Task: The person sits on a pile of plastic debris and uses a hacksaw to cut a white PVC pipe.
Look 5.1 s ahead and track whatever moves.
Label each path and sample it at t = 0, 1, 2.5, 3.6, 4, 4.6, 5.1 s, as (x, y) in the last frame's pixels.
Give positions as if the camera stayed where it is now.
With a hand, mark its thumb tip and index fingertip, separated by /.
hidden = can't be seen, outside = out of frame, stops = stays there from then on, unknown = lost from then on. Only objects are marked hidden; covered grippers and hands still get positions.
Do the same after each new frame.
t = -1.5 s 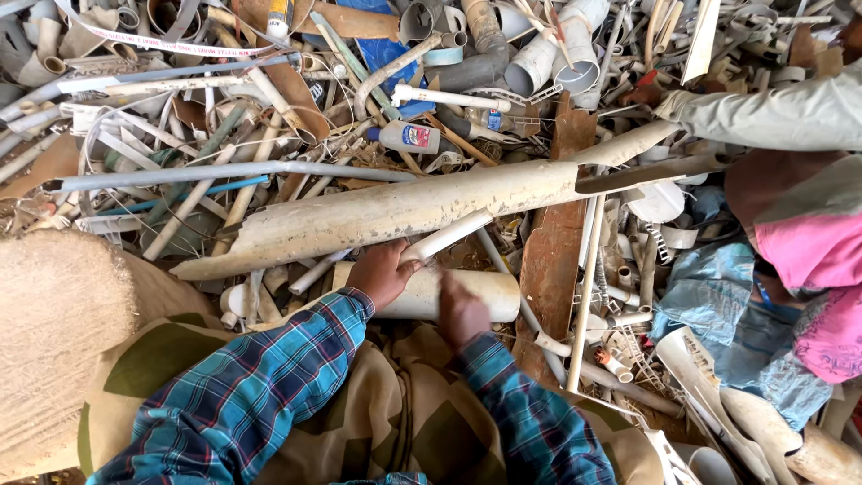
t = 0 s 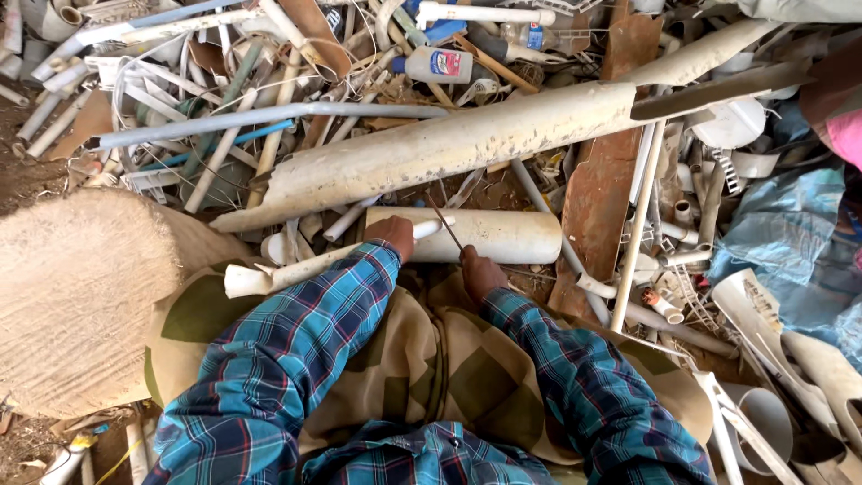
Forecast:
right hand: (465, 259)/(465, 256) (464, 257)/(464, 251) (454, 256)/(454, 244) (449, 266)/(449, 258) (453, 260)/(454, 253) (449, 257)/(451, 252) (446, 261)/(447, 255)

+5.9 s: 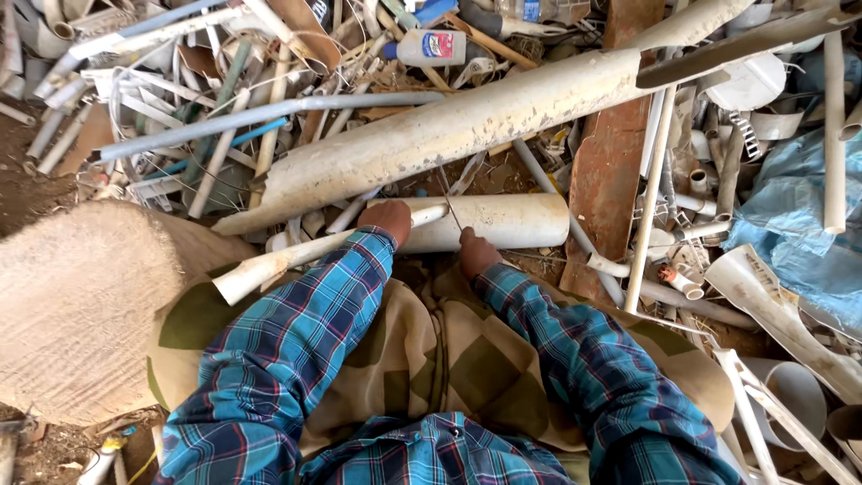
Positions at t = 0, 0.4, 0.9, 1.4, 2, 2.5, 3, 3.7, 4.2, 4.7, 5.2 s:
thin white PVC pipe with broken ends: (326, 245) (329, 244) (326, 248) (328, 243) (331, 243) (336, 245) (338, 235) (352, 224) (368, 147) (265, 138) (273, 194)
red hacksaw blade: (454, 216) (446, 225) (455, 212) hidden hidden (463, 216) (461, 213) (458, 210) (504, 175) (478, 150) (434, 171)
left hand: (406, 221)/(397, 223) (404, 218)/(400, 220) (405, 235)/(395, 219) (406, 229)/(399, 221) (411, 229)/(404, 221) (407, 220)/(404, 214) (410, 215)/(408, 211) (418, 213)/(416, 215) (397, 160)/(384, 124) (251, 114)/(242, 118) (384, 163)/(376, 160)
right hand: (460, 247)/(463, 240) (454, 254)/(452, 242) (464, 245)/(467, 235) (457, 247)/(459, 237) (455, 248)/(454, 235) (469, 243)/(472, 233) (451, 247)/(454, 242) (469, 240)/(471, 241) (469, 208)/(467, 206) (472, 191)/(461, 180) (445, 214)/(444, 199)

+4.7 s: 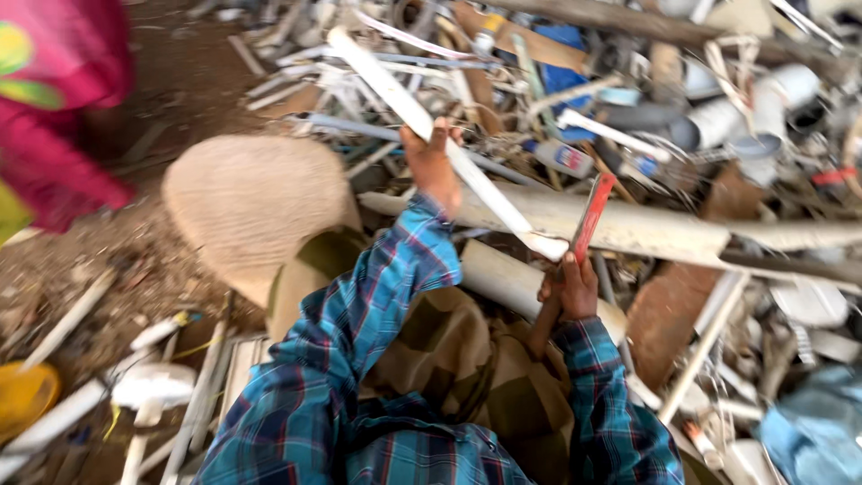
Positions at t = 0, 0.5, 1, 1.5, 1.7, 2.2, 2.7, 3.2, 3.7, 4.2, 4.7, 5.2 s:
thin white PVC pipe with broken ends: (438, 140) (419, 182) (436, 190) (437, 207) (439, 216) (447, 197) (445, 191) (444, 192) (442, 191) (443, 194) (441, 190) (431, 206)
red hacksaw blade: (587, 226) (540, 227) (568, 218) (576, 215) (575, 220) (578, 216) (583, 220) (560, 219) (564, 215) (585, 220) (585, 220) (559, 218)
left hand: (442, 120)/(429, 119) (513, 200)/(505, 195) (531, 206)/(522, 199) (534, 223)/(526, 213) (535, 226)/(524, 215) (531, 214)/(525, 205) (524, 206)/(518, 199) (527, 208)/(521, 199) (529, 205)/(520, 196) (529, 209)/(522, 200) (529, 205)/(522, 197) (533, 213)/(525, 204)
right hand: (567, 256)/(559, 243) (533, 265)/(537, 252) (552, 254)/(554, 244) (559, 250)/(555, 248) (560, 250)/(554, 245) (558, 251)/(554, 245) (562, 254)/(561, 248) (549, 258)/(547, 250) (554, 252)/(548, 248) (565, 251)/(561, 250) (566, 255)/(559, 252) (550, 254)/(547, 249)

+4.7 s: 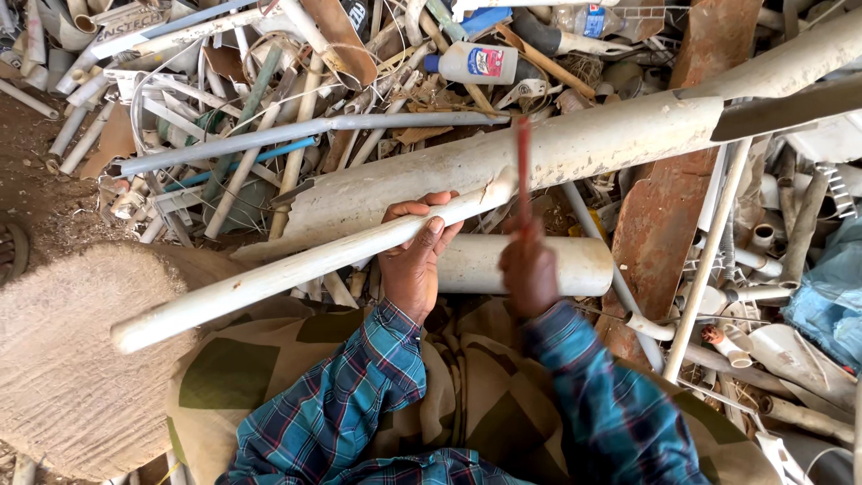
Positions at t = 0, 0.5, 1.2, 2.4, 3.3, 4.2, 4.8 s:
thin white PVC pipe with broken ends: (321, 260) (319, 282) (329, 253) (350, 250) (353, 270) (339, 264) (340, 254)
red hacksaw blade: (524, 178) (491, 192) (511, 182) (518, 179) (507, 183) (500, 184) (493, 185)
left hand: (439, 222)/(427, 212) (449, 225)/(436, 217) (440, 216)/(431, 206) (449, 216)/(444, 206) (462, 227)/(453, 215) (454, 216)/(444, 206) (446, 213)/(437, 204)
right hand: (517, 231)/(509, 226) (497, 242)/(492, 234) (515, 233)/(501, 244) (525, 219)/(513, 222) (501, 234)/(496, 230) (507, 232)/(496, 230) (497, 237)/(490, 229)

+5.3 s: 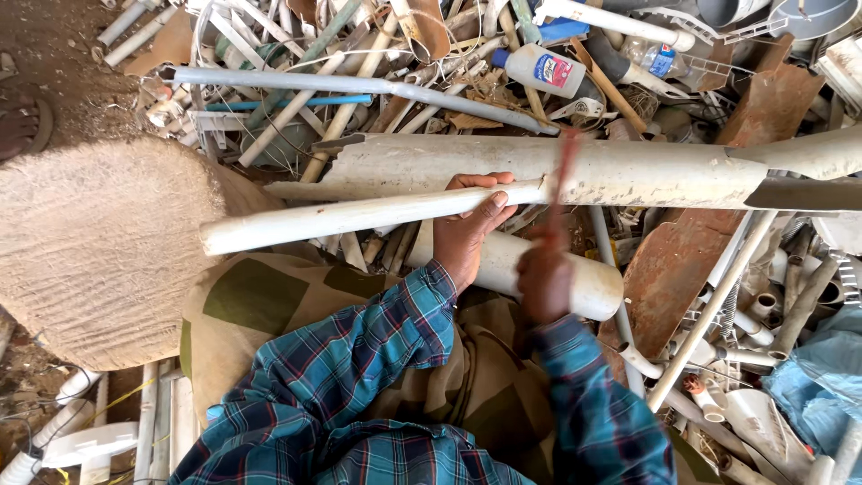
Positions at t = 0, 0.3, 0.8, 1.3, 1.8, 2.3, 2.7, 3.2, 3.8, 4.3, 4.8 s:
thin white PVC pipe with broken ends: (384, 212) (384, 210) (386, 214) (388, 211) (392, 227) (400, 233) (391, 241) (383, 215) (379, 234) (381, 244) (391, 266)
red hacksaw blade: (560, 189) (569, 187) (578, 185) (562, 180) (566, 187) (602, 181) (582, 182) (586, 181) (586, 185) (569, 178) (526, 193)
left hand: (502, 197)/(492, 187) (500, 195)/(490, 184) (501, 197)/(491, 186) (506, 203)/(498, 191) (511, 209)/(503, 195) (515, 224)/(508, 210) (519, 226)/(514, 215) (517, 208)/(501, 189) (508, 198)/(487, 187) (518, 208)/(503, 194) (530, 221)/(514, 201)
right hand: (537, 237)/(534, 226) (539, 232)/(539, 221) (553, 230)/(545, 226) (547, 231)/(539, 225) (546, 238)/(541, 230) (575, 232)/(564, 223) (562, 235)/(554, 227) (568, 232)/(548, 225) (561, 237)/(554, 215) (547, 234)/(543, 226) (526, 247)/(534, 222)

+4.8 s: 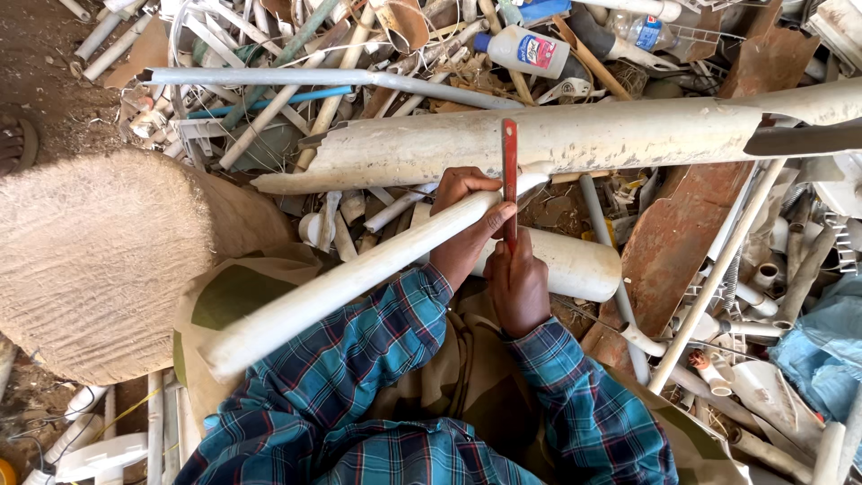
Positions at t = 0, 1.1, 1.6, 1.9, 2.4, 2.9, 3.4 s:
thin white PVC pipe with broken ends: (380, 264) (362, 224) (361, 213) (377, 226) (369, 231) (383, 244) (380, 233)
red hacksaw blade: (510, 183) (552, 172) (486, 192) (504, 187) (551, 168) (506, 183) (552, 169)
left hand: (513, 209)/(497, 190) (482, 191)/(481, 183) (478, 189)/(476, 182) (486, 191)/(478, 186) (476, 189)/(470, 187) (494, 200)/(486, 184) (483, 192)/(478, 182)
right hand: (514, 237)/(520, 212) (532, 227)/(528, 215) (500, 244)/(499, 225) (513, 236)/(503, 225) (535, 224)/(532, 212) (509, 232)/(505, 219) (525, 225)/(520, 211)

